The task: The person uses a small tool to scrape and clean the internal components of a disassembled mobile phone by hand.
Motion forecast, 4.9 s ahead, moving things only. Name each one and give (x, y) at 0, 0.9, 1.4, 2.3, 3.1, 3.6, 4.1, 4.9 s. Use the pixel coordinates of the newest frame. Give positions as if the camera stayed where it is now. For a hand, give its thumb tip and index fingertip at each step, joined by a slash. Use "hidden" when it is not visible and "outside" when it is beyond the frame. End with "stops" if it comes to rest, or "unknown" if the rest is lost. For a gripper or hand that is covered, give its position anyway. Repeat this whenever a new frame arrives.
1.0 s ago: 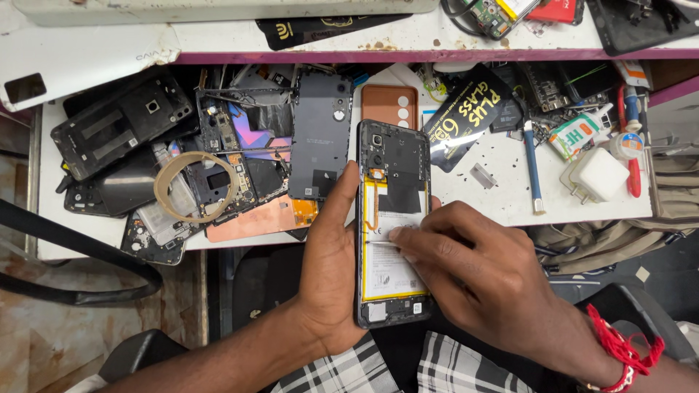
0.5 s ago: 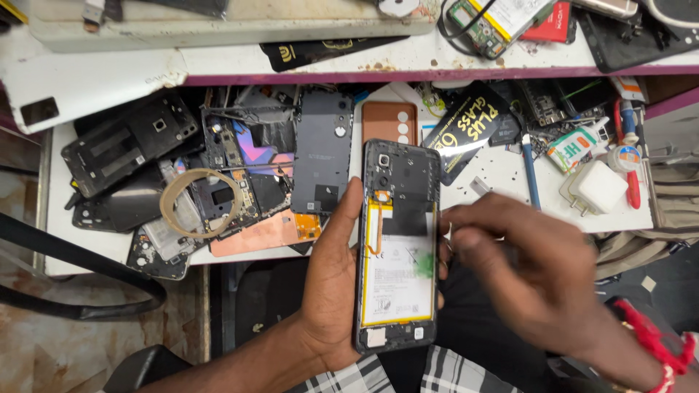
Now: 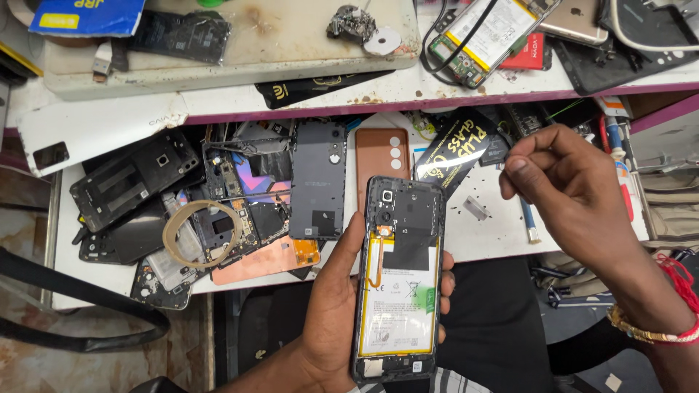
opened smartphone with exposed battery: (399, 281) (406, 285) (406, 286) (390, 279) (368, 251) (361, 250) (341, 241) (330, 247)
thin metal scraping tool: hidden hidden hidden hidden (440, 265) (430, 307) (422, 291) (420, 299)
left hand: (351, 213)/(446, 257) (361, 221)/(454, 264) (360, 219)/(455, 267) (352, 217)/(435, 255) (317, 198)/(397, 221) (309, 195)/(389, 220) (278, 196)/(363, 206) (261, 204)/(349, 204)
right hand: (514, 164)/(513, 163) (505, 161)/(510, 161) (492, 164)/(492, 165) (508, 188)/(502, 178) (440, 281)/(413, 262) (430, 322)/(424, 313) (423, 319)/(408, 299) (389, 319)/(416, 307)

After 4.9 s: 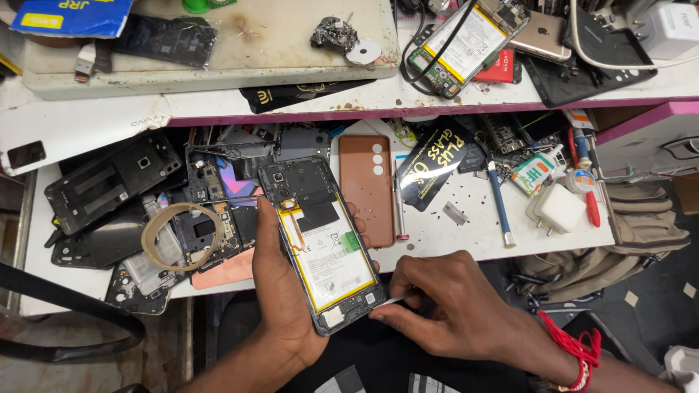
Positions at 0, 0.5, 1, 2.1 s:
opened smartphone with exposed battery: (322, 245) (311, 233) (316, 241) (326, 250)
thin metal scraping tool: (408, 296) (412, 271) (413, 288) (411, 304)
left hand: (255, 201)/(340, 203) (244, 191)/(333, 199) (255, 199)/(336, 205) (266, 211)/(349, 216)
right hand: (378, 316)/(405, 304) (387, 299)/(394, 282) (376, 316)/(387, 300) (381, 333)/(398, 320)

